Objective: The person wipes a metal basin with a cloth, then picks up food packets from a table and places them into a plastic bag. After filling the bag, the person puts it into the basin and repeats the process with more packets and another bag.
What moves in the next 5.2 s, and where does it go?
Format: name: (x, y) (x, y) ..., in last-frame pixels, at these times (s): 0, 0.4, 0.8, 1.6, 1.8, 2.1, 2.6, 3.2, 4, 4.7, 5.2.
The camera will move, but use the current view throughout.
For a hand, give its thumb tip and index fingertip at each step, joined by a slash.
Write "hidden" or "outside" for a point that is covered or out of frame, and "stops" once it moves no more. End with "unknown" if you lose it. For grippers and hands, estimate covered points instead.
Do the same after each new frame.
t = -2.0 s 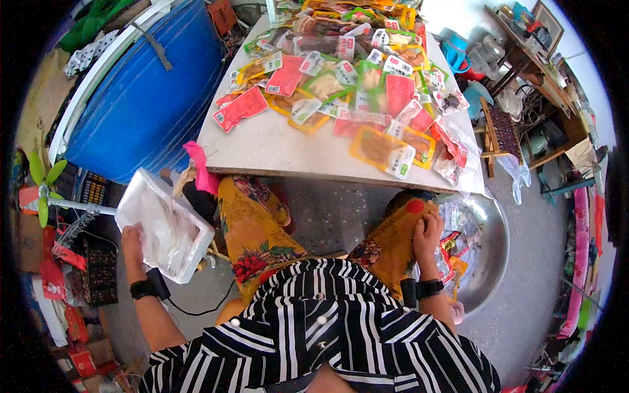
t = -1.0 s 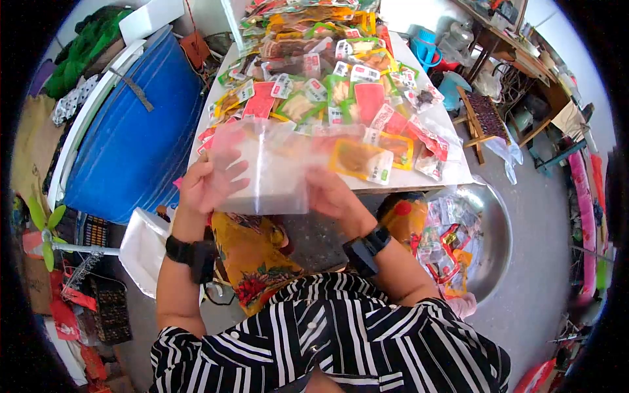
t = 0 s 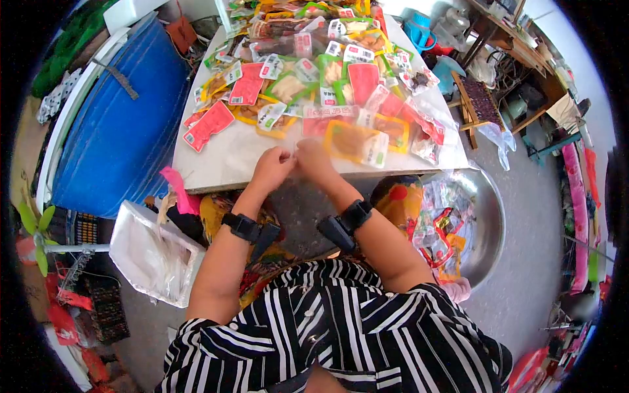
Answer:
yellow food packet with white label: (356, 143) (356, 143) (356, 143) (356, 143) (356, 143) (357, 143) (337, 157) (318, 174) (294, 161) (262, 143) (261, 143)
left hand: (294, 159)/(286, 158) (291, 161)/(286, 162) (282, 157)/(281, 162) (287, 166)/(281, 164) (289, 166)/(281, 163) (285, 166)/(278, 164) (288, 169)/(283, 157) (289, 163)/(287, 164) (296, 171)/(295, 168) stops
right hand: (297, 155)/(297, 147) (297, 154)/(297, 144) (301, 151)/(300, 139) (287, 154)/(296, 145) (288, 155)/(298, 145) (323, 153)/(329, 139) (348, 168)/(345, 160) (319, 164)/(321, 162) (320, 154)/(316, 148) (305, 155)/(305, 149) (366, 151)/(377, 135)

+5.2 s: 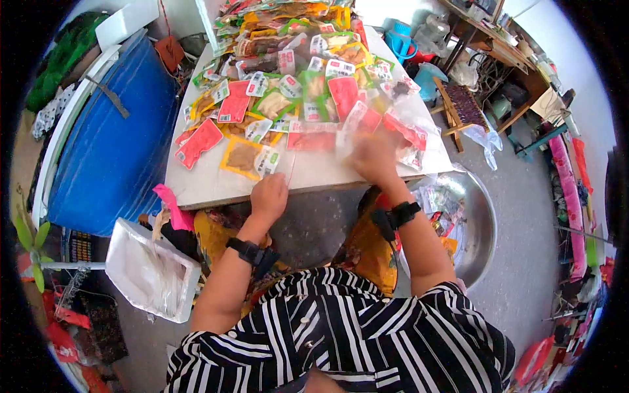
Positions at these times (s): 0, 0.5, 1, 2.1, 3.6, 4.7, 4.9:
clear plastic bag: (252, 160) (249, 162) (250, 162) (247, 166) (254, 168) (255, 177) (248, 175)
yellow food packet with white label: (250, 159) (249, 158) (249, 159) (246, 161) (251, 158) (253, 172) (250, 170)
yellow food packet with clear top: (362, 149) (333, 174) (323, 159) (300, 167) (262, 170) (254, 177) (250, 175)
left hand: (283, 183)/(281, 180) (285, 183)/(281, 182) (282, 178)/(280, 179) (285, 176)/(283, 175) (280, 188)/(277, 188) (273, 201)/(274, 188) (247, 185)/(249, 174)
right hand: (350, 161)/(361, 146) (345, 180)/(343, 167) (324, 162)/(319, 157) (310, 179)/(310, 165) (293, 177)/(294, 178) (299, 207)/(298, 207) (311, 189)/(309, 178)

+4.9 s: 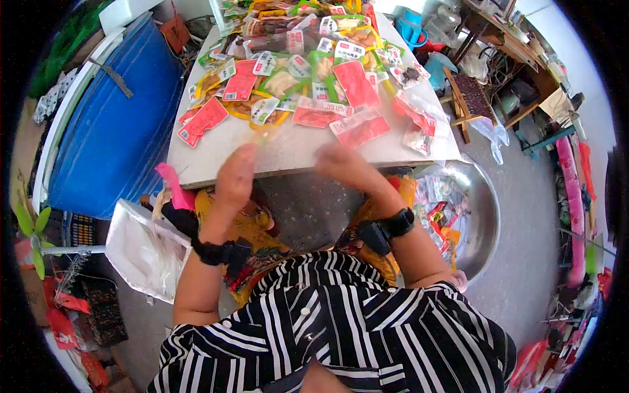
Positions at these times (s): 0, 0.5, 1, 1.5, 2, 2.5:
clear plastic bag: (254, 149) (314, 206) (458, 200) (434, 235) (471, 247) (457, 244)
yellow food packet with white label: (255, 145) (363, 172) (450, 199) (431, 234) hidden hidden
yellow food packet with clear top: (255, 149) (364, 176) (452, 203) (432, 238) hidden hidden
left hand: (251, 162)/(253, 150) (277, 198)/(290, 198) (257, 208)/(257, 199) (252, 213)/(251, 206) (254, 211)/(253, 206) (219, 208)/(216, 202)
right hand: (318, 167)/(316, 157) (317, 202)/(319, 193) (471, 203)/(469, 201) (448, 239)/(448, 240) (484, 256)/(484, 255) (433, 253)/(434, 248)

